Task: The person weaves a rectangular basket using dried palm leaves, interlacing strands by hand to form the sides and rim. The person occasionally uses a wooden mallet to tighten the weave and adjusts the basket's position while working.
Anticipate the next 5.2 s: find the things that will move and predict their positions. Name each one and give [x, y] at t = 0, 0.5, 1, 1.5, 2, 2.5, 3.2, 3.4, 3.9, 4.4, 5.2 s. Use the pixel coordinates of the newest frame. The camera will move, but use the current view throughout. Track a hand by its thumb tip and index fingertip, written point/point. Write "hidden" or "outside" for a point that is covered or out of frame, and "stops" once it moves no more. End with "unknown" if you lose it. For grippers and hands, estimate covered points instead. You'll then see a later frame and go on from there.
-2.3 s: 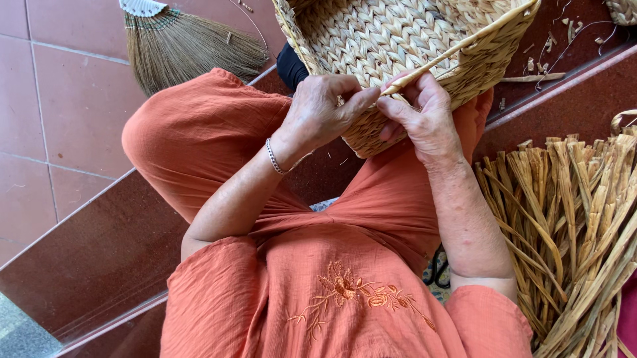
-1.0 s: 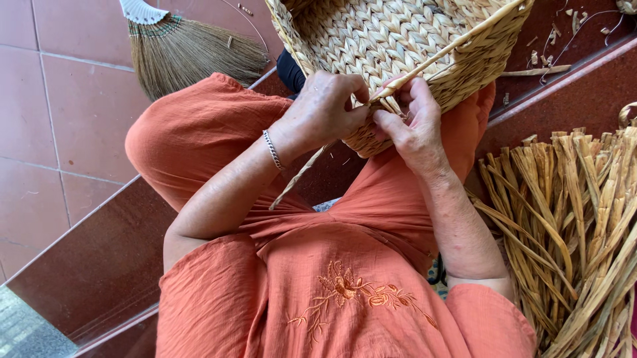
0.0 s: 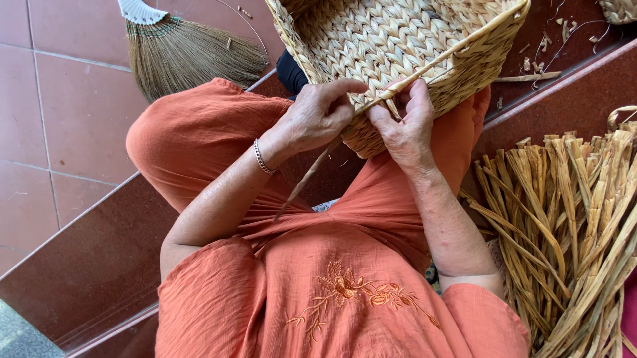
rectangular woven basket: [396, 55] [397, 50] [401, 43] [406, 43] [402, 44] [389, 53] [391, 50] [393, 48] [381, 47] stops
dried palm leaf strand: [366, 106] [366, 100] [320, 109] [335, 121] [349, 133] [393, 163] [366, 153] [369, 151] [364, 151] [370, 154] [375, 125]
left hand: [349, 105]/[364, 87] [350, 94]/[350, 95] [326, 106]/[318, 91] [327, 135]/[325, 130] [351, 168]/[348, 163] [347, 109]/[345, 100] [347, 100]/[358, 97] [349, 100]/[360, 95] [354, 101]/[362, 93] [353, 95]/[354, 93] [354, 88]/[352, 79]
right hand: [371, 105]/[390, 86] [385, 94]/[387, 80] [392, 88]/[397, 70] [401, 73]/[409, 70] [354, 160]/[354, 151] [375, 155]/[368, 146] [377, 111]/[378, 108] [376, 104]/[379, 106] [372, 103]/[373, 108] [375, 106]/[385, 104] [389, 79]/[400, 61]

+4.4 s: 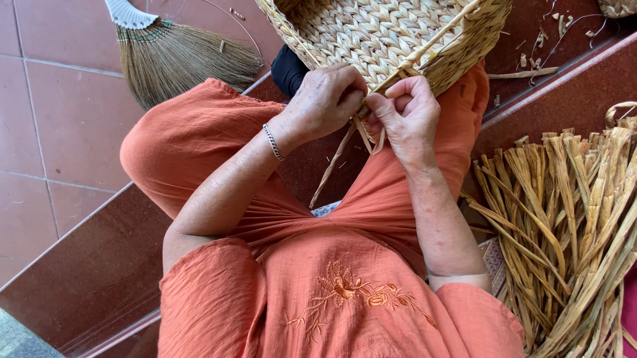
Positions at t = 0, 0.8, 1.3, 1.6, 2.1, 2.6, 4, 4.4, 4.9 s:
rectangular woven basket: [383, 45] [383, 43] [384, 48] [384, 48] [376, 43] [373, 33] [355, 58] [338, 52] [369, 68]
dried palm leaf strand: [374, 150] [379, 121] [355, 81] [367, 74] [369, 61] hidden hidden hidden hidden
left hand: [356, 91]/[357, 89] [357, 84]/[355, 75] [330, 53]/[335, 56] [362, 34]/[367, 36] [359, 52]/[350, 44] [346, 83]/[339, 83] [218, 69]/[217, 83] [217, 59]/[224, 57] [245, 68]/[253, 52]
right hand: [379, 101]/[388, 100] [392, 74]/[403, 56] [385, 77]/[402, 63] [384, 81]/[398, 67] [413, 90]/[419, 51] [455, 105]/[453, 100] [491, 166]/[492, 163] [508, 189]/[510, 189] [527, 186]/[524, 190]

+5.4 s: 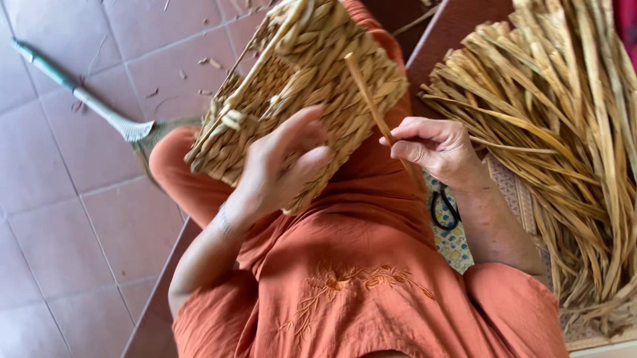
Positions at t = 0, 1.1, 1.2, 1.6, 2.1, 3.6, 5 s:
long flat dried palm leaf strand: [383, 124] [352, 121] [382, 128] [301, 92] [254, 115] [331, 108] [353, 122]
left hand: [316, 154]/[314, 117] [277, 158]/[274, 156] [295, 169]/[294, 163] [313, 170]/[312, 154] [301, 164]/[298, 158] [316, 162]/[313, 153] [330, 153]/[339, 155]
right hand: [394, 150]/[390, 140] [365, 153]/[351, 141] [354, 153]/[343, 145] [324, 171]/[328, 163] [319, 165]/[324, 157] [334, 152]/[334, 153] [368, 109]/[354, 103]

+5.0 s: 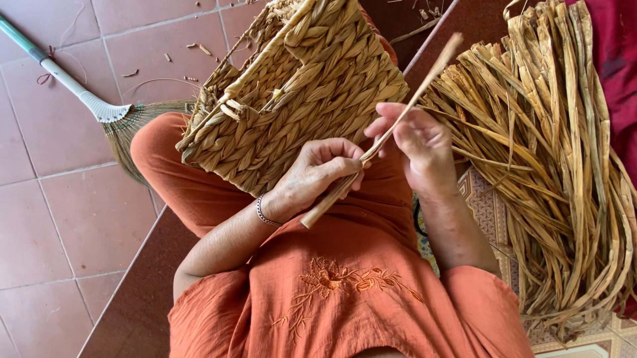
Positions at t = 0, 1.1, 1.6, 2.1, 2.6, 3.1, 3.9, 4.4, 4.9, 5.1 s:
rectangular woven basket: [291, 97] [291, 97] [291, 97] [290, 121] [288, 112] [283, 107] stops
long flat dried palm leaf strand: [386, 135] [426, 116] [385, 99] [348, 102] hidden hidden [355, 110] [383, 142] [390, 123] [350, 128]
left hand: [356, 160]/[363, 163] [361, 213]/[370, 189] [288, 61]/[281, 43] [317, 85]/[320, 87] [315, 92]/[328, 95] [319, 97]/[335, 86] [307, 107]/[311, 110] [305, 104]/[316, 112] [315, 108]/[317, 110] [314, 113]/[319, 105]
right hand: [405, 127]/[390, 117] [466, 52]/[459, 50] [383, 98]/[385, 90] [343, 103]/[326, 89] [349, 114]/[324, 91] [356, 109]/[328, 93] [367, 110]/[371, 104] [397, 147]/[383, 139] [391, 142]/[380, 121] [366, 128]/[379, 141]

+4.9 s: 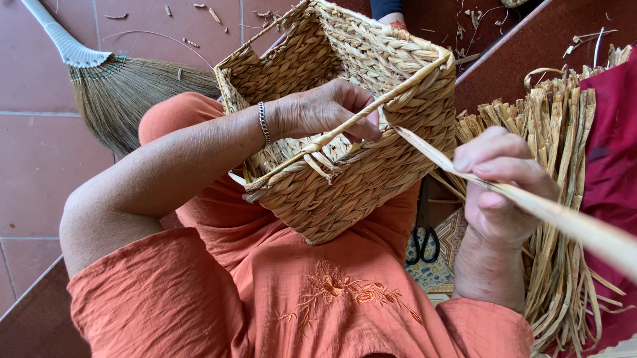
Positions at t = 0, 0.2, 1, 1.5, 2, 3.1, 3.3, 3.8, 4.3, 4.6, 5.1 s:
long flat dried palm leaf strand: [488, 185] [422, 168] [419, 136] [405, 156] [407, 150] [406, 141] [406, 138] [409, 144] [522, 231] [433, 131] hidden
left hand: [377, 132]/[374, 132] [374, 136]/[378, 128] [376, 142]/[373, 135] [375, 122]/[380, 129] [374, 121]/[384, 123] [381, 129]/[385, 133] [379, 127]/[383, 134] [372, 125]/[385, 114] [383, 107]/[394, 110] [388, 118]/[399, 115] [386, 120]/[398, 113]
right hand: [490, 204]/[471, 177] [444, 175]/[446, 187] [434, 156]/[436, 142] [394, 167]/[383, 151] [398, 170]/[386, 153] [376, 158]/[391, 153] [379, 162]/[392, 152] [414, 150]/[420, 144] [510, 160]/[519, 149] [437, 148]/[438, 137] [423, 153]/[418, 128]

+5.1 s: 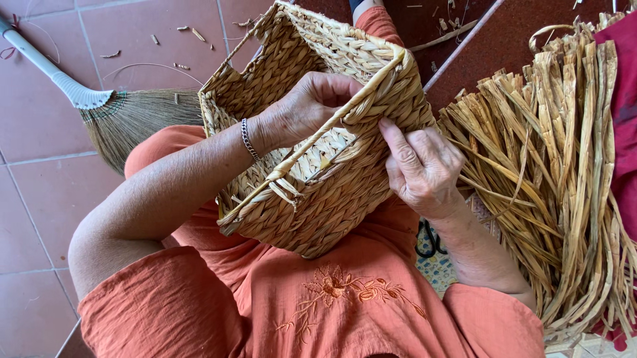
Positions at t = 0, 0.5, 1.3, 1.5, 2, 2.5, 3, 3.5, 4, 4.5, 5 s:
long flat dried palm leaf strand: hidden hidden [424, 140] [415, 129] [436, 157] [448, 171] [499, 172] [379, 134] [394, 133] [392, 135] [391, 138]
left hand: [359, 113]/[371, 105] [360, 125]/[371, 107] [354, 115]/[363, 111] [351, 119]/[349, 115] [336, 108]/[353, 101] [353, 122]/[357, 122] [348, 124]/[352, 132] [355, 131]/[353, 106] [349, 114]/[356, 113] [349, 114]/[357, 113] [352, 111]/[362, 115]
right hand: [400, 142]/[386, 118] [391, 140]/[379, 120] [400, 135]/[402, 117] [419, 134]/[422, 120] [433, 153]/[434, 138] [441, 151]/[435, 140] [483, 188]/[470, 156] [384, 132]/[394, 145] [390, 169]/[394, 155] [381, 147]/[368, 132] [382, 148]/[367, 132]

